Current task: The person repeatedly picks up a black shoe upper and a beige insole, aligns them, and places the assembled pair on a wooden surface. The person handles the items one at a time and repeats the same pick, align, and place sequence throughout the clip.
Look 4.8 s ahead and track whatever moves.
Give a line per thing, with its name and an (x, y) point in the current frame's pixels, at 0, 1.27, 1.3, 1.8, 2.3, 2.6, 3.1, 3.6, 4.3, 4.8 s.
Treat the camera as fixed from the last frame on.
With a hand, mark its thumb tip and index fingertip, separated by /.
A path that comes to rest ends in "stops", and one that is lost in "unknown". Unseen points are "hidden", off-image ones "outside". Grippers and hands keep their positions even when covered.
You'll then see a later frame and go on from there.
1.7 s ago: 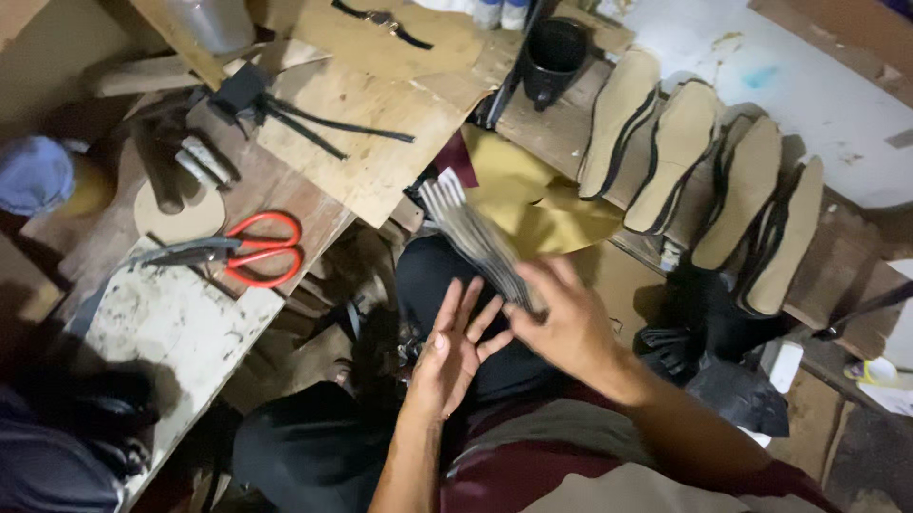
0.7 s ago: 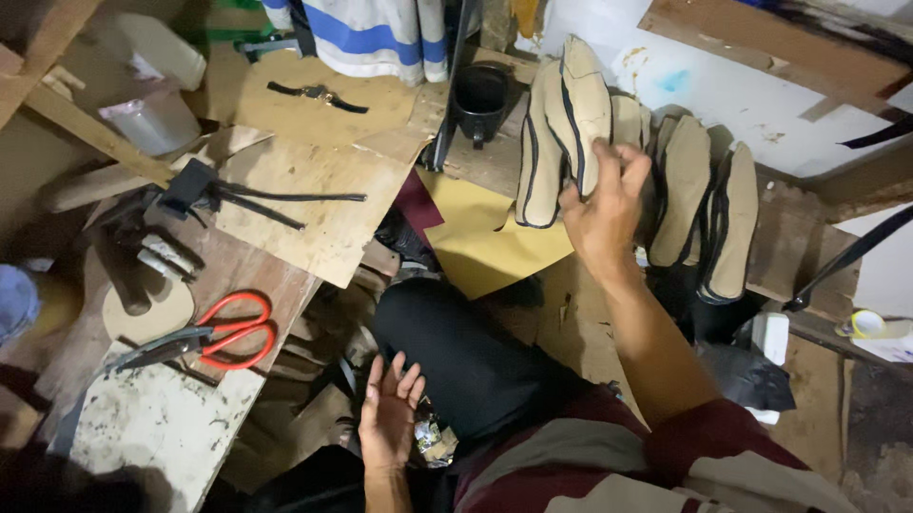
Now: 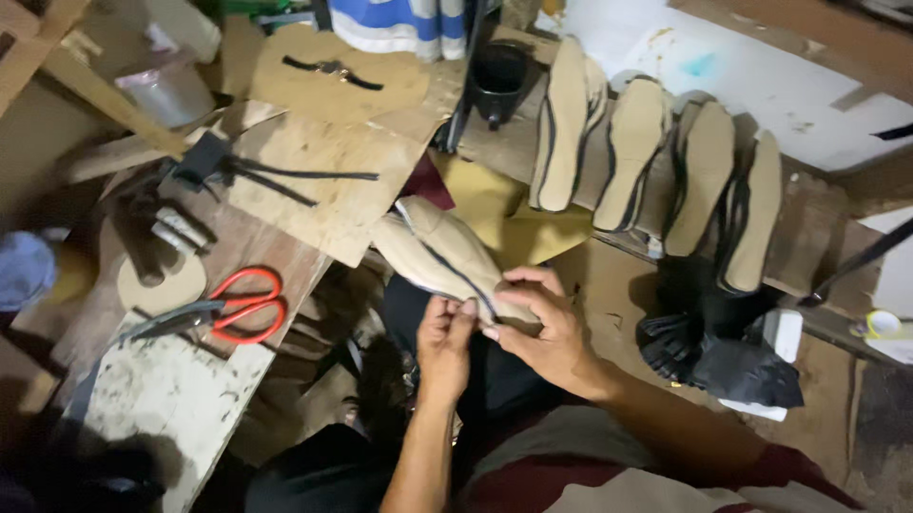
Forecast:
bunch of beige insoles with black edging: (445, 259) (810, 187) (820, 192) (782, 216) (776, 203) (790, 197) (763, 159) hidden hidden hidden
left hand: (474, 303)/(477, 291) (488, 338)/(488, 312) (488, 339)/(488, 313) (487, 339)/(487, 313) (487, 338)/(487, 313) (486, 337)/(487, 312) (500, 327)/(498, 300) (200, 389)/(157, 381) (89, 461)/outside (71, 467)/outside
right hand: (496, 328)/(506, 288) (806, 236)/(811, 231) (820, 240)/(825, 236) (742, 263)/(774, 247) (726, 270)/(754, 231) (746, 260)/(771, 224) (727, 218)/(748, 193) (453, 325)/(440, 311) (435, 343)/(421, 329) (434, 344)/(420, 331)

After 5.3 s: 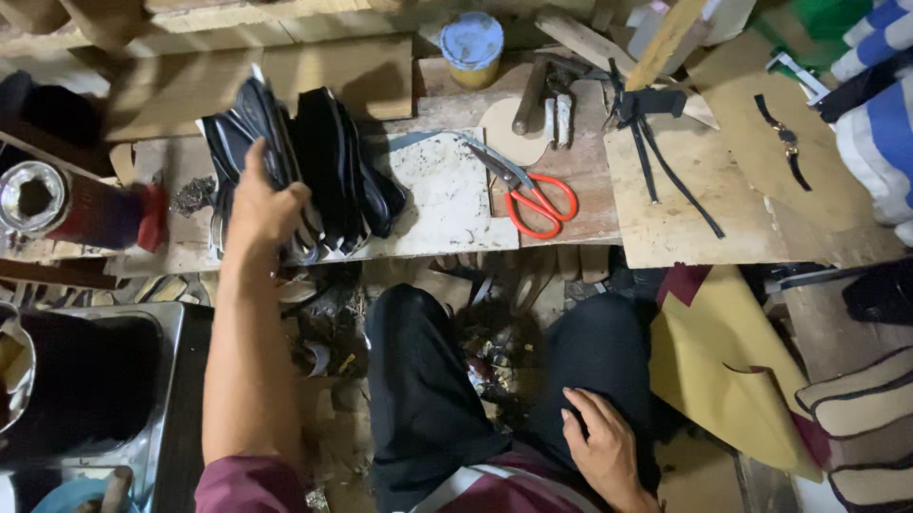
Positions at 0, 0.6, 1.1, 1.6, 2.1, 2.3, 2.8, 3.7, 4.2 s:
bunch of beige insoles with black edging: (275, 157) (489, 345) (532, 384) (550, 365) (548, 415) (550, 417) (556, 415) (554, 388) (571, 364)
left hand: (304, 190)/(259, 135) (426, 410)/(472, 335) (457, 384)/(534, 387) (542, 395)/(544, 356) (521, 376)/(570, 406) (530, 389)/(571, 400) (543, 396)/(571, 396) (545, 392)/(568, 372) (556, 391)/(568, 357)
right hand: (568, 411)/(571, 391) (538, 405)/(548, 367) (551, 421)/(559, 391) (537, 423)/(562, 378) (575, 416)/(585, 349) (581, 423)/(583, 347) (586, 438)/(580, 378) (613, 479)/(619, 451) (583, 413)/(608, 390)

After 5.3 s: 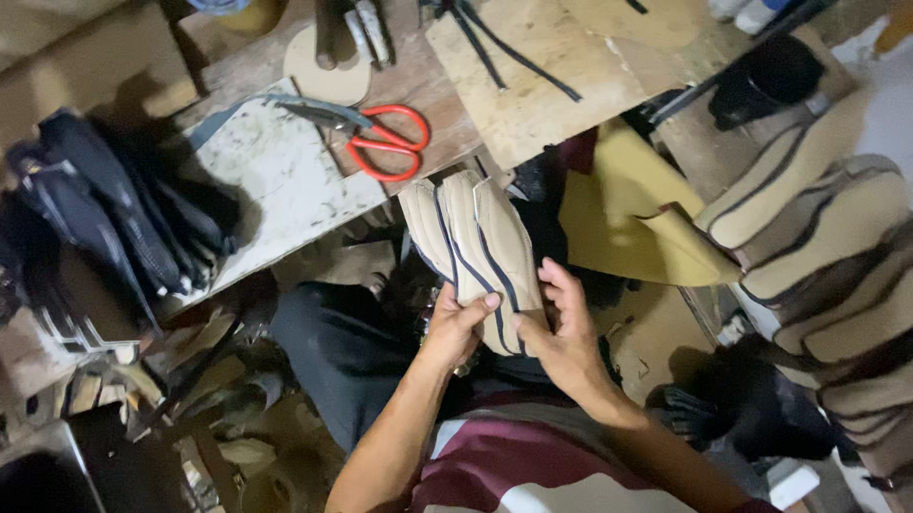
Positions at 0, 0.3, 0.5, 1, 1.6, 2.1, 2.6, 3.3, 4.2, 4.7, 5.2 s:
bunch of beige insoles with black edging: (478, 259) (494, 270) (476, 290) (479, 300) (481, 304) (485, 307) (517, 301) (489, 260) (540, 281) (804, 287) (835, 253)
beige insoles with black edging: hidden hidden (619, 253) (894, 283) outside outside outside stops
left hand: (495, 299)/(485, 264) (502, 319)/(496, 291) (502, 328)/(503, 300) (492, 331)/(502, 307) (473, 309)/(491, 292) (477, 320)/(491, 300) (510, 320)/(519, 300) (504, 306)/(518, 258) (540, 335)/(562, 289) (549, 338)/(564, 294) (538, 332)/(551, 301)
right hand: (517, 320)/(545, 265) (535, 335)/(562, 281) (608, 321)/(663, 282) (814, 294)/(885, 292) outside outside (761, 355)/(781, 339) (632, 321)/(645, 287) (567, 337)/(562, 327) (743, 339)/(749, 347) (821, 312)/(811, 308)

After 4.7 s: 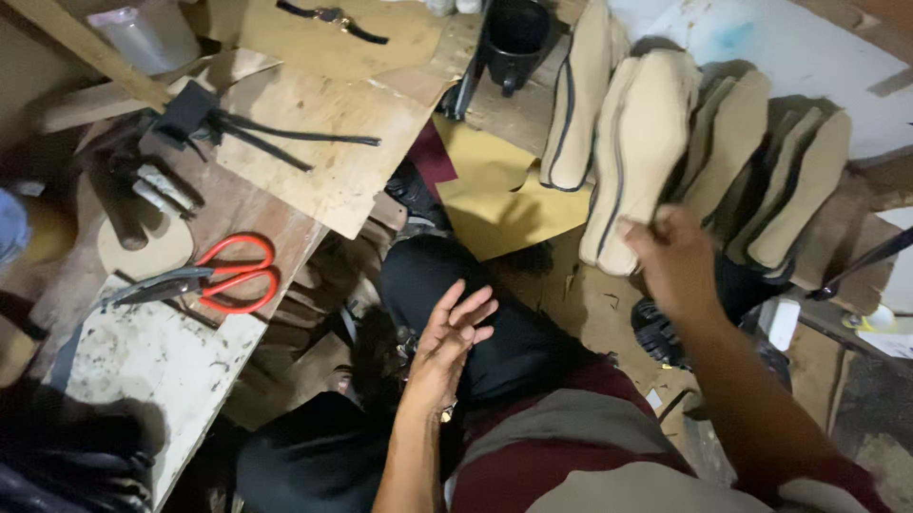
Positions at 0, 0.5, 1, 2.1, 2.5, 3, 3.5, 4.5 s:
bunch of beige insoles with black edging: (639, 160) (642, 119) (598, 74) (566, 77) (563, 70) hidden hidden hidden
bunch of beige insoles with black edging: hidden hidden hidden hidden hidden outside outside (322, 332)
left hand: (470, 329)/(465, 283) (467, 327)/(467, 292) (463, 326)/(463, 292) (419, 333)/(416, 295) (404, 339)/(399, 300) (116, 388)/(40, 392) (32, 410)/outside (352, 343)/(335, 318)
right hand: (623, 229)/(634, 231) (662, 172)/(657, 171) (561, 134)/(594, 84) (564, 81)/(569, 47) (551, 89)/(546, 60) (464, 205)/(455, 197) (423, 311)/(410, 297) (399, 329)/(383, 301)

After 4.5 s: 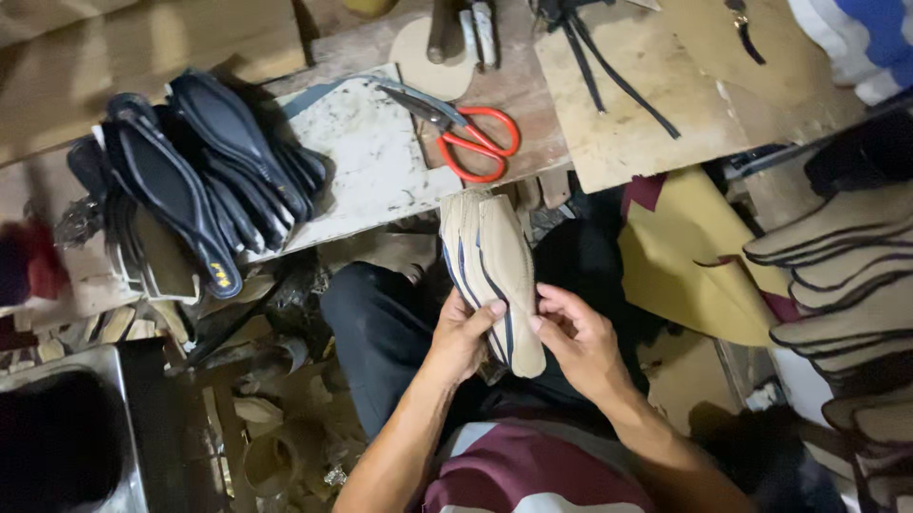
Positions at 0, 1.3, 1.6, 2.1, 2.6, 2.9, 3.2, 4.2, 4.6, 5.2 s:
bunch of beige insoles with black edging: (492, 278) (544, 285) (551, 289) (546, 304) (560, 328) (569, 331) (630, 330) (714, 375) outside outside
beige insole with black edging: hidden hidden hidden (709, 348) outside outside (782, 348) hidden hidden hidden
beige insole with black edging: hidden hidden hidden (718, 356) outside outside stops
left hand: (499, 304)/(496, 272) (537, 315)/(538, 285) (545, 321)/(546, 293) (546, 335)/(555, 305) (550, 348)/(559, 314) (544, 330)/(565, 309) (602, 332)/(624, 316) (657, 373)/(688, 360) (634, 364)/(650, 340) (616, 366)/(636, 346)
right hand: (535, 324)/(539, 291) (572, 332)/(588, 289) (579, 342)/(601, 298) (693, 387)/(727, 355) (885, 392)/outside (893, 419)/outside (758, 401)/(792, 378) (695, 413)/(718, 386) outside outside

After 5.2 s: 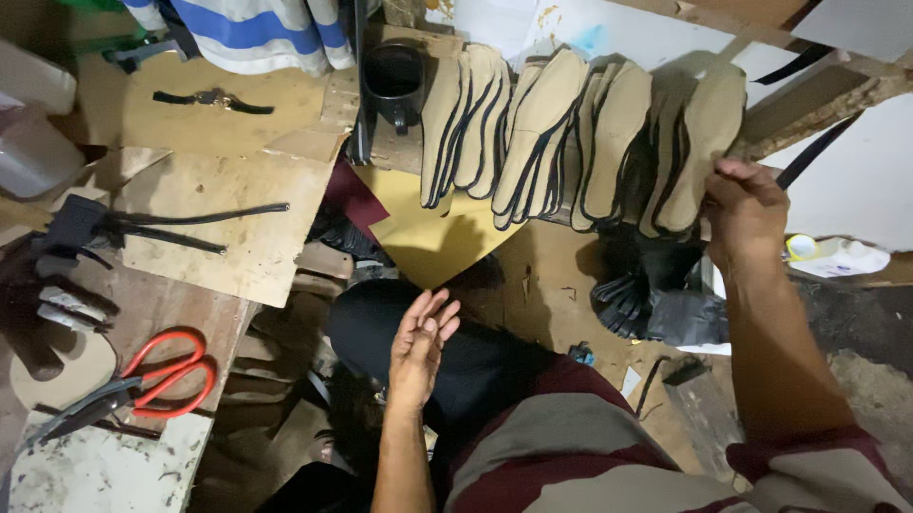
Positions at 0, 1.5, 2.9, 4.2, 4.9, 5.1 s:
red-handled scissors: (137, 385) (137, 385) (111, 340) (223, 152) (234, 155) (234, 155)
bunch of beige insoles with black edging: hidden outside outside (211, 453) (252, 400) (253, 398)
beige insole with black edging: hidden hidden hidden hidden (310, 315) (314, 295)
left hand: (431, 322)/(431, 293) (11, 483)/outside outside/(232, 490) (257, 467)/(258, 415) (286, 409)/(274, 371) (290, 407)/(277, 371)
right hand: (711, 176)/(719, 162) (387, 360)/(376, 353) (88, 338)/(83, 318) (265, 152)/(253, 143) (361, 316)/(338, 297) (371, 301)/(346, 285)

